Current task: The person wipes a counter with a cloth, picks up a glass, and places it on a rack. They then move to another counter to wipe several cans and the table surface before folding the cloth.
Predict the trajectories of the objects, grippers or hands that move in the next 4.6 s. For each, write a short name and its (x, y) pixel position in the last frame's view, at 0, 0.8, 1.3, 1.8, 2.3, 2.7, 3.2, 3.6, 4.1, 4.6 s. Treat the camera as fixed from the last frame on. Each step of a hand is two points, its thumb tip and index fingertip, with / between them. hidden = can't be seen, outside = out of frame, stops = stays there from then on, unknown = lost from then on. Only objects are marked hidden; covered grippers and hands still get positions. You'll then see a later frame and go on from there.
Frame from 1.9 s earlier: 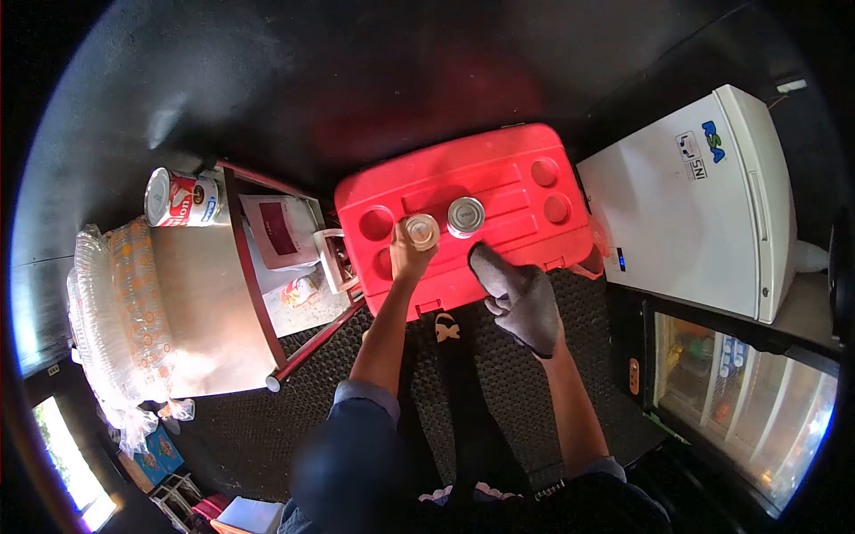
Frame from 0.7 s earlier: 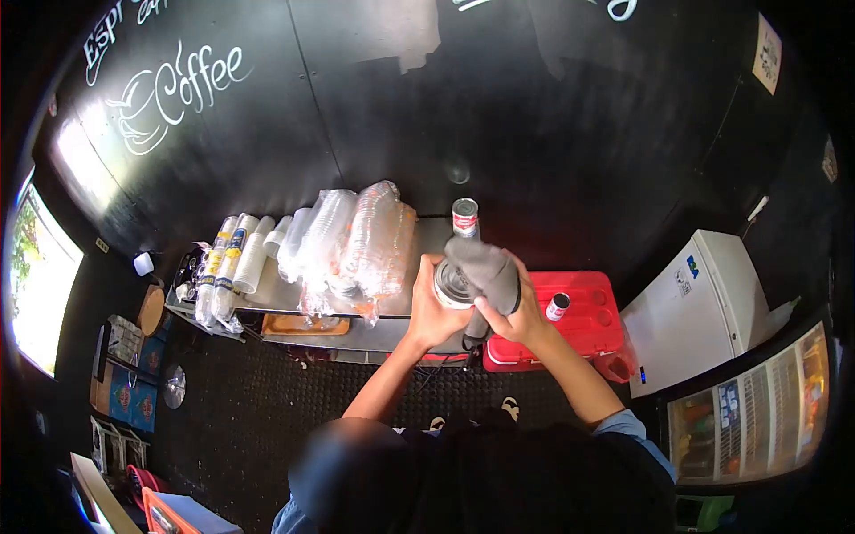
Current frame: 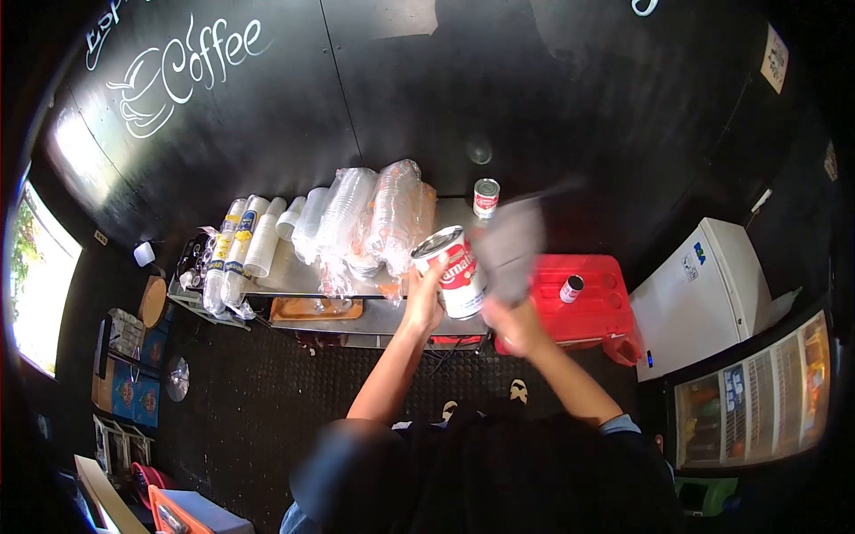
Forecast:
red and white milk can: (452, 271) (455, 234) (460, 237) (450, 237) (462, 266) (473, 278) (464, 255) (468, 238) (470, 257) (472, 290)
gray cloth: (512, 250) (483, 281) (496, 260) (482, 249) (485, 279) (501, 286) (491, 270) (507, 259) (499, 295) (481, 262)
left hand: (446, 256)/(448, 239) (469, 235)/(425, 208) (437, 230)/(442, 210) (447, 238)/(466, 231) (479, 269)/(475, 248) (489, 285)/(487, 262) (476, 258)/(475, 239) (487, 252)/(456, 225) (493, 279)/(454, 235) (492, 303)/(471, 256)
right hand: (479, 307)/(488, 259) (500, 250)/(476, 240) (502, 242)/(495, 229) (472, 267)/(496, 225) (492, 247)/(485, 233) (498, 247)/(483, 244) (499, 245)/(496, 219) (504, 233)/(481, 228) (495, 264)/(479, 260) (477, 264)/(483, 248)

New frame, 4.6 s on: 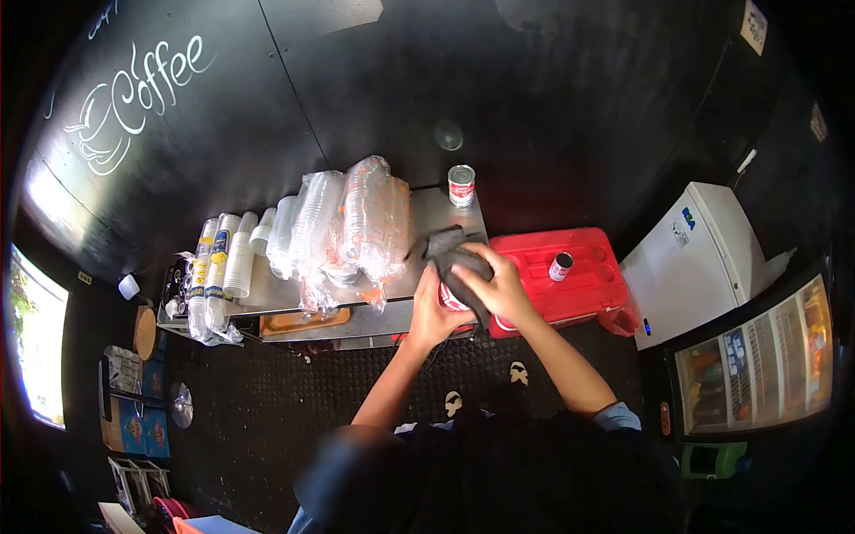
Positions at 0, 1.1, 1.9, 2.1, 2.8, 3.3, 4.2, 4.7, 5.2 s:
red and white milk can: (454, 296) (475, 221) (462, 203) stops
gray cloth: (461, 267) (501, 258) (520, 231) (515, 226) (515, 224) (515, 217) (621, 282) (617, 286) (612, 278)
left hand: (478, 306)/(450, 260) (495, 232)/(461, 206) (478, 205)/(449, 195) (478, 207)/(447, 192) (476, 215)/(453, 203) (488, 210)/(490, 216) (594, 225)/(591, 232) (567, 268)/(557, 254) (572, 269)/(562, 251)
right hand: (456, 271)/(461, 250) (493, 238)/(483, 240) (532, 211)/(521, 213) (524, 209)/(513, 213) (524, 209)/(514, 210) (529, 198)/(514, 194) (620, 280)/(613, 273) (602, 268)/(603, 272) (605, 277)/(602, 272)

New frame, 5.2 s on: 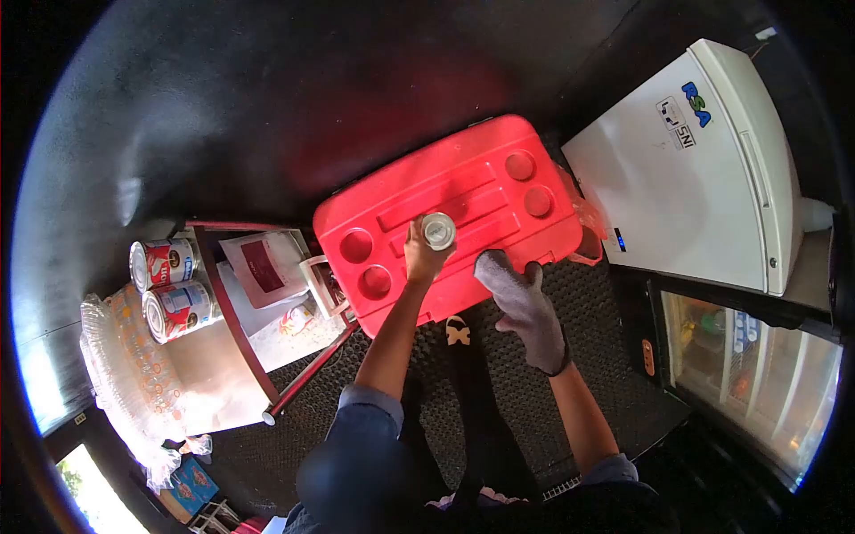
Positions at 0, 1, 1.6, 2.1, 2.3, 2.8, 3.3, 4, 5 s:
red and white milk can: (437, 232) hidden outside outside outside outside outside hidden (186, 396)
gray cloth: (526, 307) outside outside outside outside outside outside outside (260, 506)
left hand: (456, 243)/(429, 215) outside outside outside outside outside/(144, 529) outside outside (200, 418)/(166, 391)
right hand: (507, 318)/(506, 284) outside outside outside/(194, 529) outside outside outside outside (259, 514)/(244, 488)

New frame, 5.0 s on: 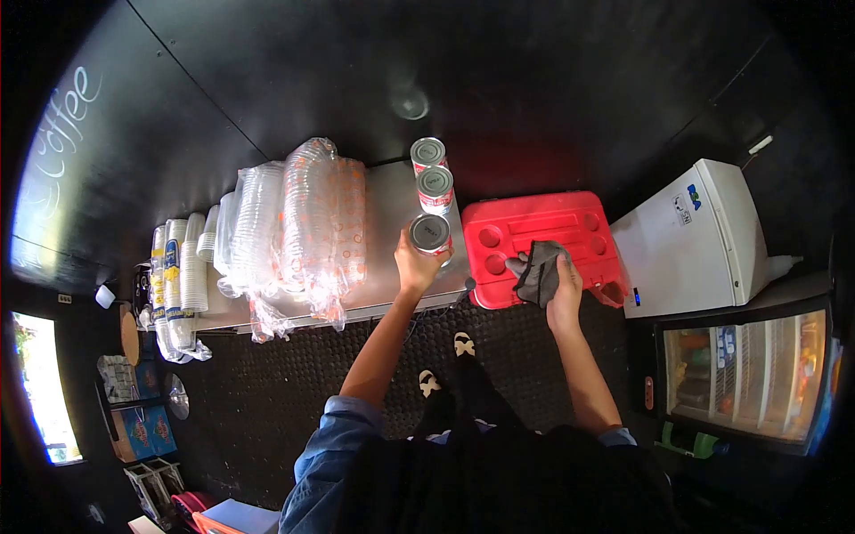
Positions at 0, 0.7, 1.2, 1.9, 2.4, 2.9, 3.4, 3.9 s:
red and white milk can: (430, 236) (441, 222) stops
gray cloth: (538, 272) (526, 264) (523, 261) (277, 316) (223, 325) (239, 314) (232, 304) (233, 304)
clear sleeve of dome lids with faint orange print: (310, 224) (310, 224) (310, 224) (310, 224) (300, 212) (302, 210) (367, 214) (375, 209)
left hand: (451, 247)/(421, 223) (456, 234)/(424, 208) (451, 247)/(420, 228) (250, 307)/(249, 289) (193, 310)/(195, 294) (199, 298)/(200, 281) (204, 287)/(208, 272) (210, 288)/(214, 273)
right hand: (562, 255)/(544, 251) (550, 249)/(537, 248) (544, 241)/(534, 236) (286, 253)/(297, 224) (280, 262)/(304, 192) (294, 224)/(323, 193) (377, 249)/(397, 208) (376, 241)/(404, 206)

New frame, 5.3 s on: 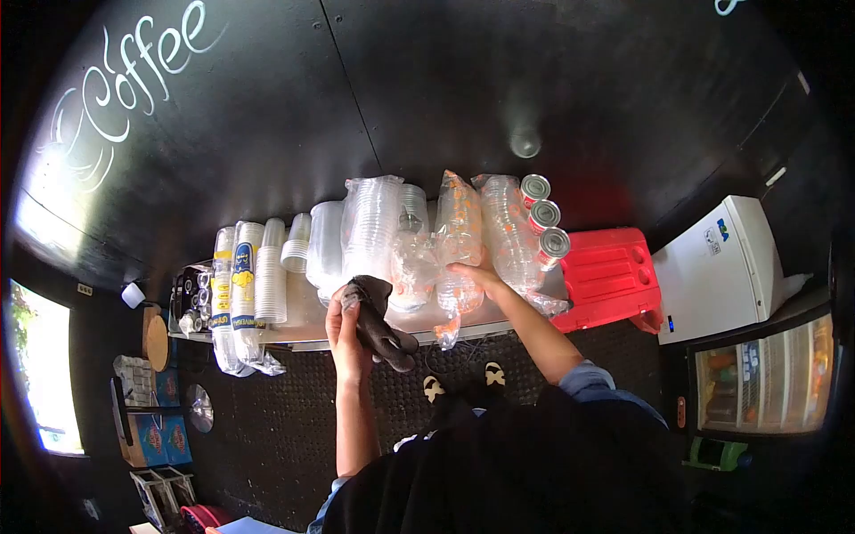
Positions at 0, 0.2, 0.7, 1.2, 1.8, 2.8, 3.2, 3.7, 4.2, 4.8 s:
gray cloth: (377, 320) (390, 313) (429, 299) (417, 305) (391, 313) (297, 363) (330, 388) (313, 386) (301, 382) (268, 379)
orange-patterned sleeve of lids: (458, 247) (469, 251) (546, 218) (524, 223) stops
small crumpled bag of clear lids: (412, 274) (412, 274) (412, 274) (412, 274) (465, 285) (318, 299) (298, 335) (286, 338) (269, 345) (232, 364)
long clear sleeve of lids: (370, 228) (370, 228) (370, 228) (370, 228) (370, 228) (370, 228) (370, 228) (377, 243) (317, 260) (236, 275)
left hand: (352, 302)/(352, 284) (362, 291)/(364, 274) (398, 272)/(402, 254) (387, 281)/(392, 263) (359, 293)/(362, 277) (278, 347)/(271, 332) (300, 339)/(303, 325) (276, 346)/(279, 335) (256, 353)/(266, 341) (224, 374)/(228, 366)
right hand: (447, 268)/(471, 242) (471, 260)/(473, 247) (539, 252)/(565, 207) (519, 259)/(549, 202) (473, 278)/(457, 252) (336, 290)/(338, 258) (302, 343)/(311, 303) (361, 255)/(405, 211) (322, 255)/(347, 230) (237, 275)/(266, 253)

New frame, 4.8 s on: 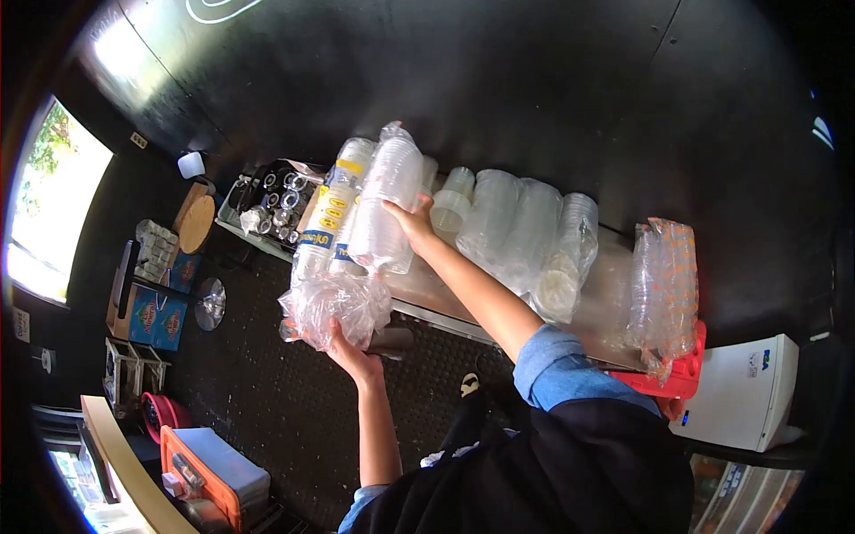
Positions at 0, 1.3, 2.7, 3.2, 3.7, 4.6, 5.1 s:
gray cloth: (387, 343) (494, 345) (423, 288) (422, 291) (431, 295) (419, 290) (399, 291)
small crumpled bag of clear lids: (339, 307) (479, 277) (419, 207) (418, 209) (429, 216) (413, 209) (377, 212)
long clear sleeve of lids: (387, 200) (389, 162) stops
small bag of white lids: (556, 290) (559, 296) (528, 193) (528, 193) (528, 193) (528, 193) hidden
short bagged stack of clear cups: (576, 232) (576, 232) (572, 244) (575, 258) (577, 259) (585, 255) (501, 178)
left hand: (330, 319)/(329, 306) (459, 291)/(451, 276) (394, 211)/(401, 210) (392, 211)/(398, 208) (401, 217)/(409, 213) (387, 211)/(398, 209) (352, 213)/(371, 208)
right hand: (382, 200)/(418, 191) (554, 299)/(571, 291) (582, 236)/(593, 245) (573, 255)/(600, 252) (577, 267)/(604, 252) (585, 267)/(595, 256) (529, 205)/(529, 187)

